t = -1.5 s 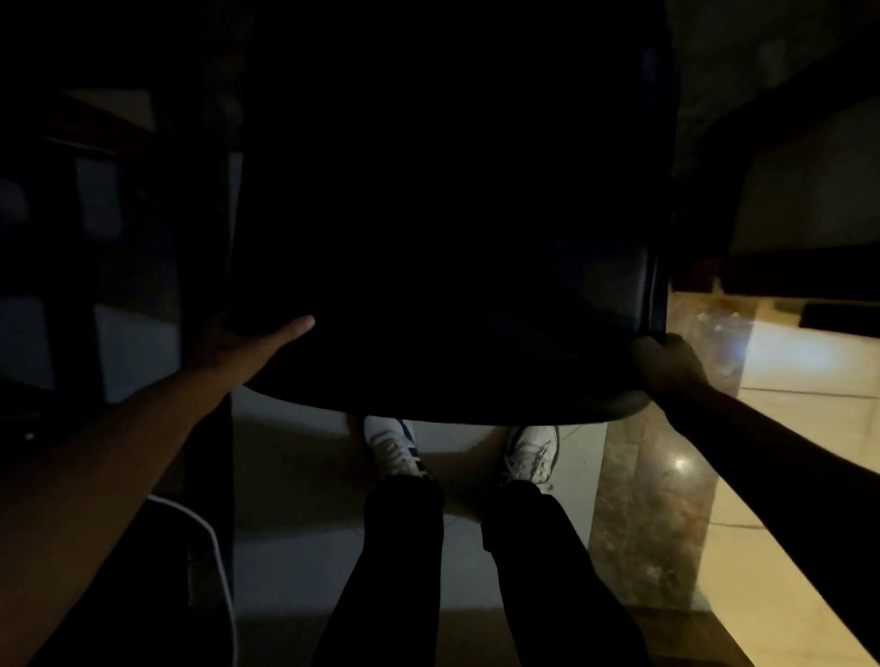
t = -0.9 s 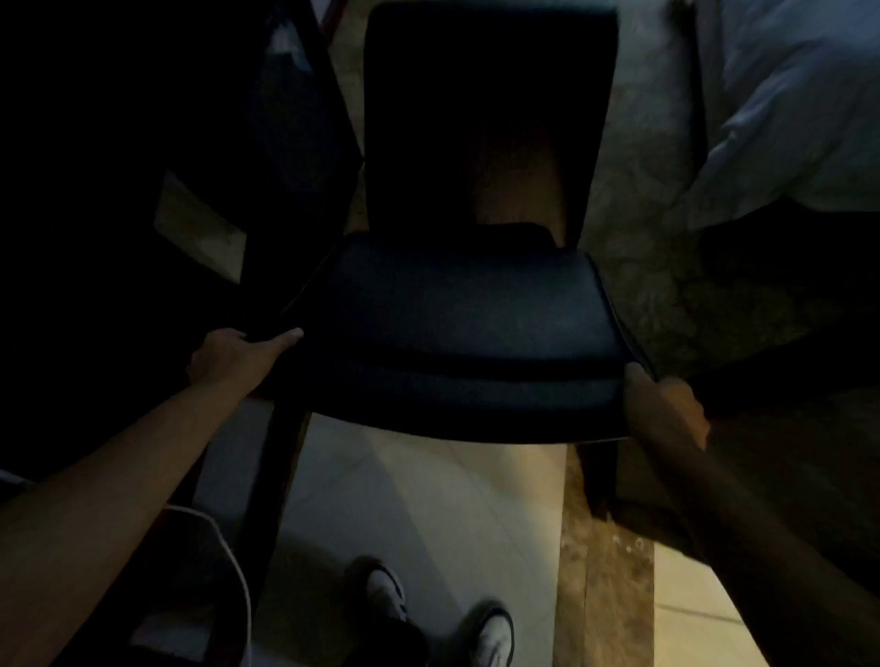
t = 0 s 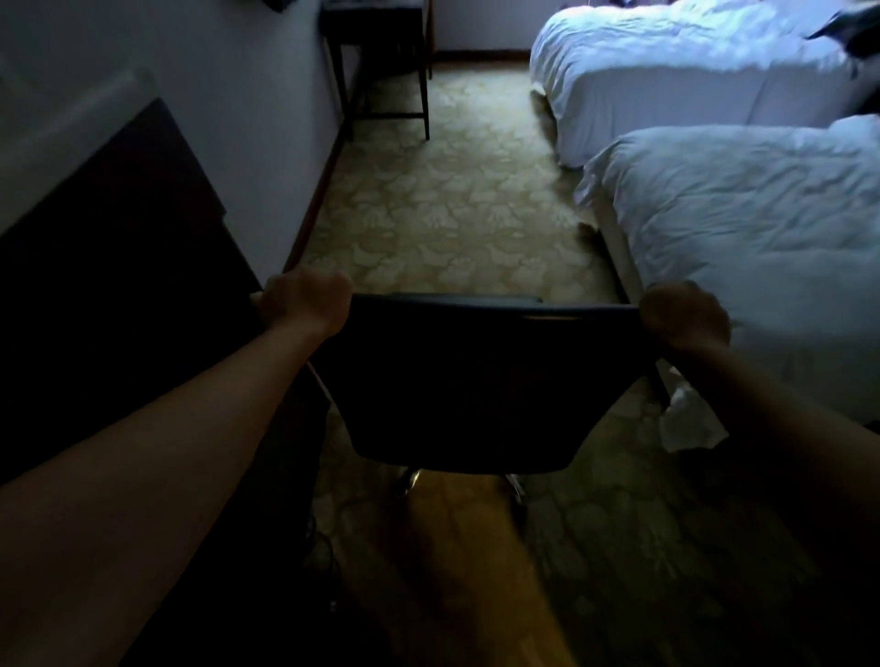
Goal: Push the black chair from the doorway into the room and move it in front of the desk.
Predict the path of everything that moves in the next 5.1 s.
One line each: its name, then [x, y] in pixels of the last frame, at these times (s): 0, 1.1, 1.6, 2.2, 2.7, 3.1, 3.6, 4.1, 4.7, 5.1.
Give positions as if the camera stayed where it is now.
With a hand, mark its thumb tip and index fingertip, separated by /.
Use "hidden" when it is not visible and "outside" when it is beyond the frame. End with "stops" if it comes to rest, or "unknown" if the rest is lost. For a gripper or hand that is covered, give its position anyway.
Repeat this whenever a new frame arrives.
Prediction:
black office chair: [478, 382] [456, 151] [459, 115] [462, 69] [448, 35] [438, 28] [441, 11] outside outside outside
left hand: [319, 275]/[311, 292] [372, 115]/[371, 135] [391, 67]/[390, 92] [394, 31]/[392, 53] [397, 6]/[397, 23] outside/[398, 15] outside/[396, 2] outside outside outside
right hand: [652, 299]/[651, 303] [528, 128]/[536, 139] [513, 86]/[519, 100] [494, 43]/[499, 57] [486, 23]/[489, 34] [479, 9]/[488, 22] outside/[476, 7] outside outside outside

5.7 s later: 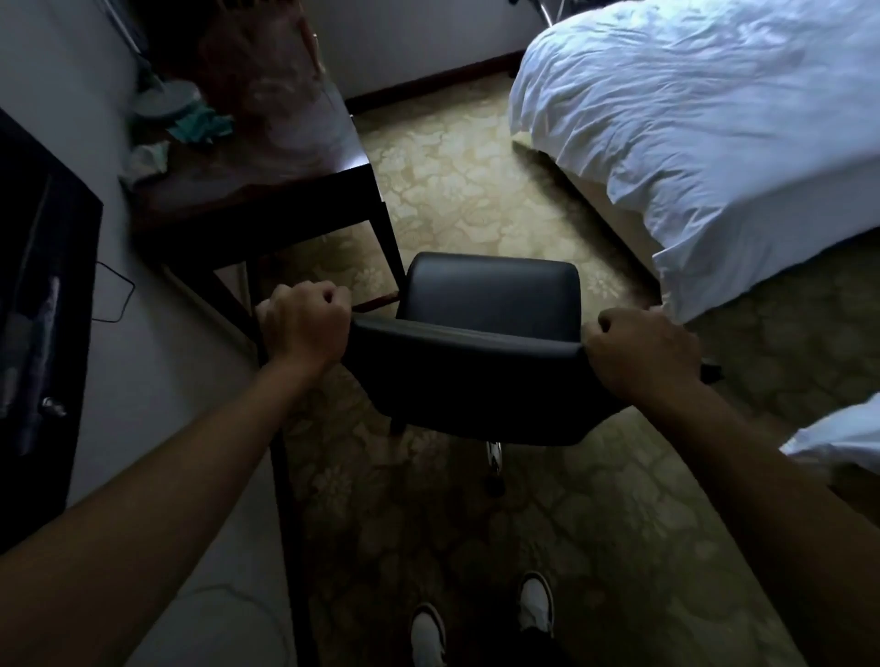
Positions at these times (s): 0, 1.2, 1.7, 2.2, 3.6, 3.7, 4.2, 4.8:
black office chair: [488, 355] [582, 309] [635, 211] [650, 114] outside outside outside outside
left hand: [337, 289]/[344, 309] [426, 226]/[432, 254] [500, 177]/[497, 201] [550, 104]/[549, 133] outside outside outside outside
right hand: [591, 320]/[602, 348] [694, 223]/[696, 246] [726, 143]/[736, 158] [713, 56]/[713, 74] outside outside outside outside

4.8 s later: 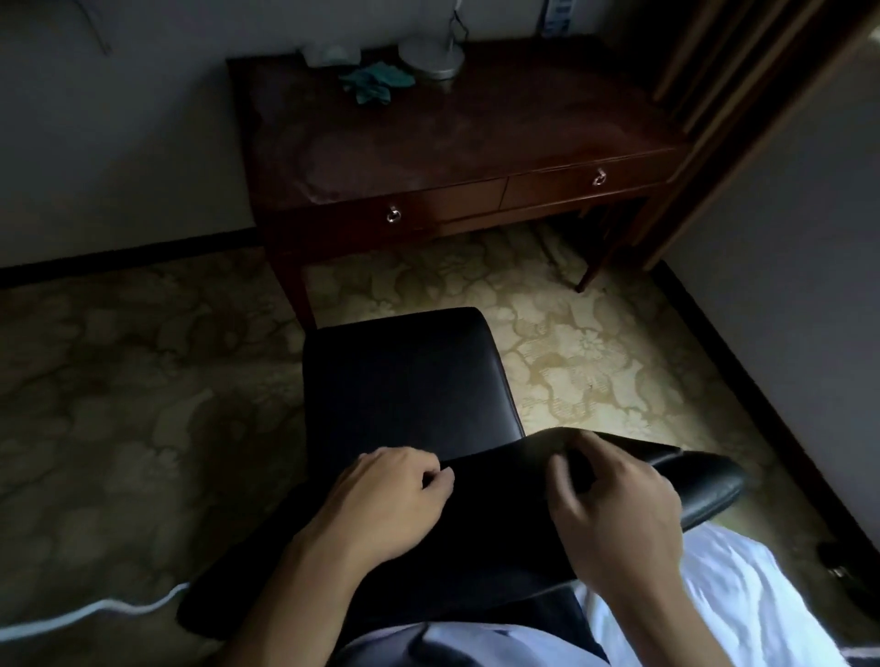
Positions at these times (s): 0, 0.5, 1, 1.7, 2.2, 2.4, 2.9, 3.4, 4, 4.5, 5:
black office chair: [447, 468] [536, 460] [455, 367] [445, 233] [497, 208] [514, 232] [562, 243] [544, 224] [514, 135] [471, 106] [428, 107]
left hand: [451, 456]/[422, 493] [492, 461]/[463, 509] [417, 364]/[393, 403] [401, 258]/[389, 277] [425, 225]/[424, 242] [444, 241]/[439, 256] [519, 238]/[485, 264] [496, 271]/[464, 261] [442, 158]/[411, 169] [398, 127]/[366, 131] [407, 137]/[367, 131]
right hand: [558, 459]/[565, 476] [559, 464]/[572, 469] [486, 352]/[488, 358] [478, 220]/[481, 226] [487, 173]/[483, 186] [491, 192]/[485, 203] [552, 228]/[549, 247] [604, 244]/[594, 225] [544, 148]/[542, 145] [503, 119]/[512, 115] [506, 136]/[506, 115]

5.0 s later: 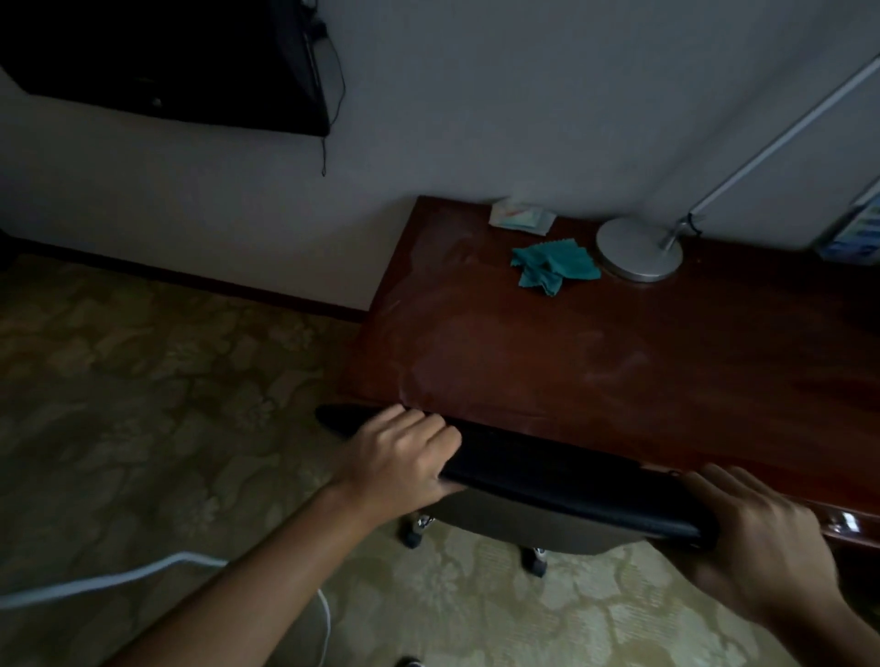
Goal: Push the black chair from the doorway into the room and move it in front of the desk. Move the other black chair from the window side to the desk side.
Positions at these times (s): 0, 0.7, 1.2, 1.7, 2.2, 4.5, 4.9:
black office chair: [523, 495] [554, 594] outside hidden hidden hidden hidden
left hand: [489, 479]/[437, 448] [496, 508]/[478, 464] outside unknown
right hand: [658, 539]/[675, 494] [658, 582]/[699, 524] outside unknown

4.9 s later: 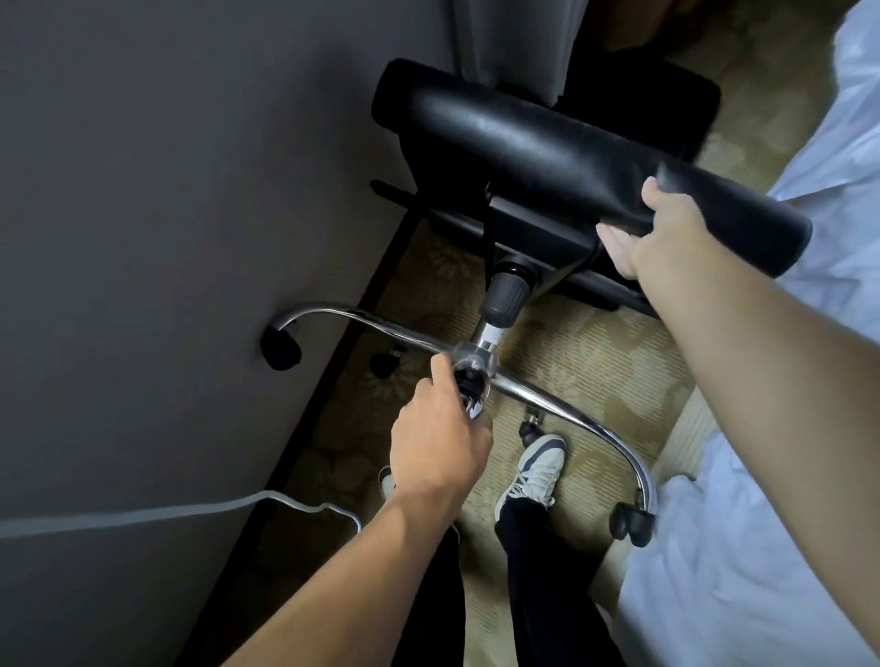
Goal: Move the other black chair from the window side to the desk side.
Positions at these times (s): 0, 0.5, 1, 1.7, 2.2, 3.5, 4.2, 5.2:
black office chair: [543, 227] [516, 242] [481, 309] [410, 495] [357, 615] outside outside outside
left hand: [483, 406]/[457, 366] [462, 446]/[453, 392] [421, 557]/[411, 499] outside/[348, 637] outside outside outside unknown
right hand: [634, 175]/[634, 206] [592, 198]/[595, 218] [551, 303]/[575, 317] [454, 612]/[475, 575] outside outside outside unknown

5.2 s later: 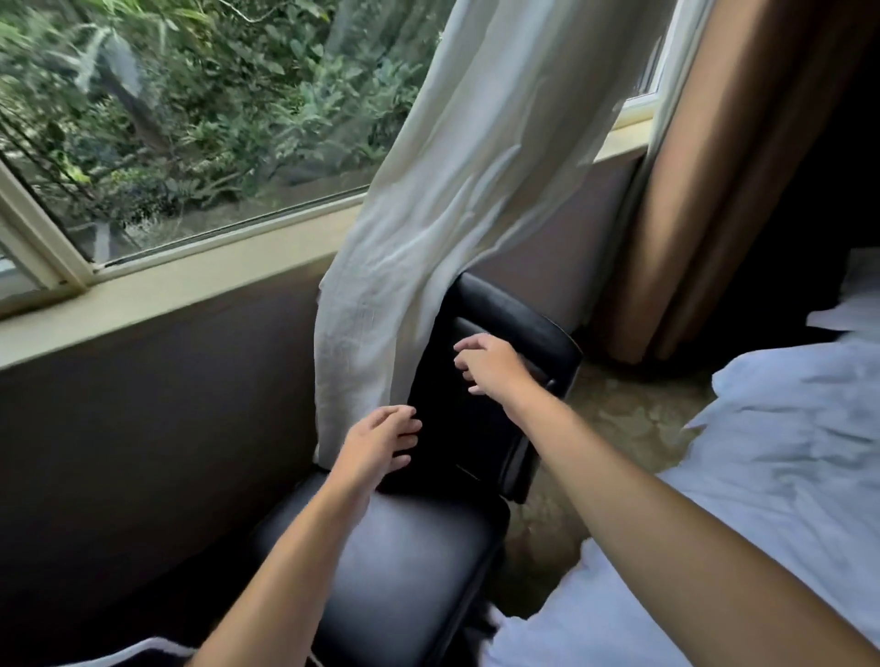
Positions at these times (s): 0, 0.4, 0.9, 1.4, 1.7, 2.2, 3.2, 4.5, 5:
black office chair: [433, 488] [433, 488] [433, 488] [433, 488] [433, 488] [433, 488] [433, 488] [395, 513] [341, 566]
white sheer curtain: [474, 172] [474, 172] [474, 172] [523, 104] [526, 100] [580, 73] hidden hidden hidden
left hand: [411, 411]/[419, 414] [371, 426]/[378, 428] [443, 346]/[427, 334] [440, 331]/[410, 279] [394, 270]/[389, 264] [525, 109]/[522, 96] [476, 225]/[468, 215] [506, 302]/[484, 354] [423, 340]/[418, 400]
right hand: [460, 361]/[451, 354] [476, 369]/[457, 366] [512, 279]/[498, 277] [492, 271]/[455, 233] [477, 211]/[461, 204] [552, 79]/[539, 63] [491, 198]/[471, 204] [486, 303]/[451, 318] [409, 337]/[370, 361]

